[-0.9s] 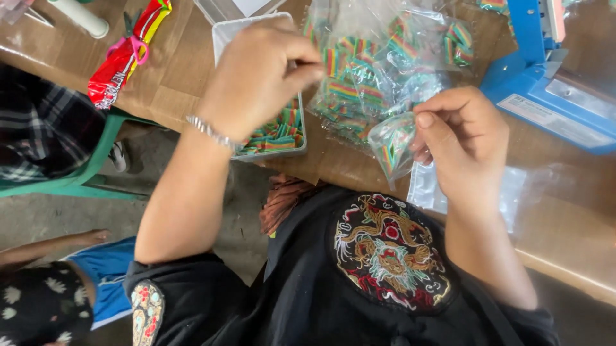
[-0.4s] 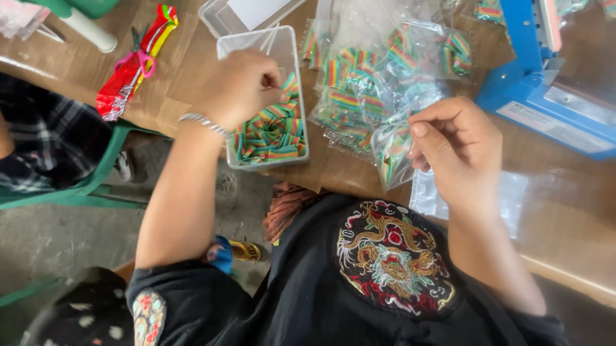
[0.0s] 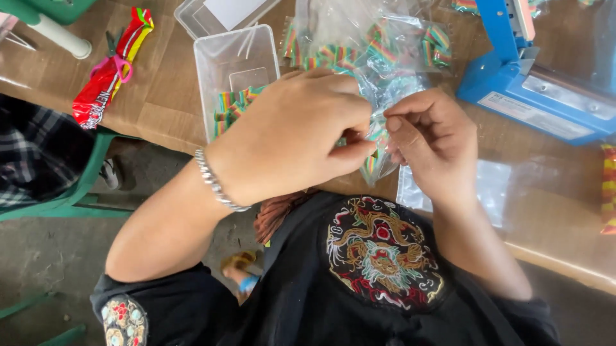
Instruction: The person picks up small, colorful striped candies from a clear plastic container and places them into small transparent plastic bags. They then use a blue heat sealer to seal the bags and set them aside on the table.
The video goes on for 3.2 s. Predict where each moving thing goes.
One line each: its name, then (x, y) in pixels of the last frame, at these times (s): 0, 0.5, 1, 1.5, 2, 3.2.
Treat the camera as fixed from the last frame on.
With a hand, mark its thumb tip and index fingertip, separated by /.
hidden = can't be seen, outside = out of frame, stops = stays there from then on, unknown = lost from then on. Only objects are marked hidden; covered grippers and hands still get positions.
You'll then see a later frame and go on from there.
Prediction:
small clear bag of striped candies: (378, 152) (462, 95) (442, 94) (442, 94) (442, 94) hidden
empty clear plastic bag: (454, 190) (454, 190) (454, 190) (454, 190) (456, 188) (360, 128)
left hand: (370, 147)/(342, 145) (327, 140)/(320, 129) (300, 156)/(300, 141) (268, 146)/(267, 132) (268, 153)/(268, 139) (310, 124)/(305, 115)
right hand: (393, 119)/(393, 117) (520, 51)/(521, 49) (476, 48)/(483, 22) (444, 178)/(455, 147) (434, 167)/(444, 154) (412, 124)/(412, 120)

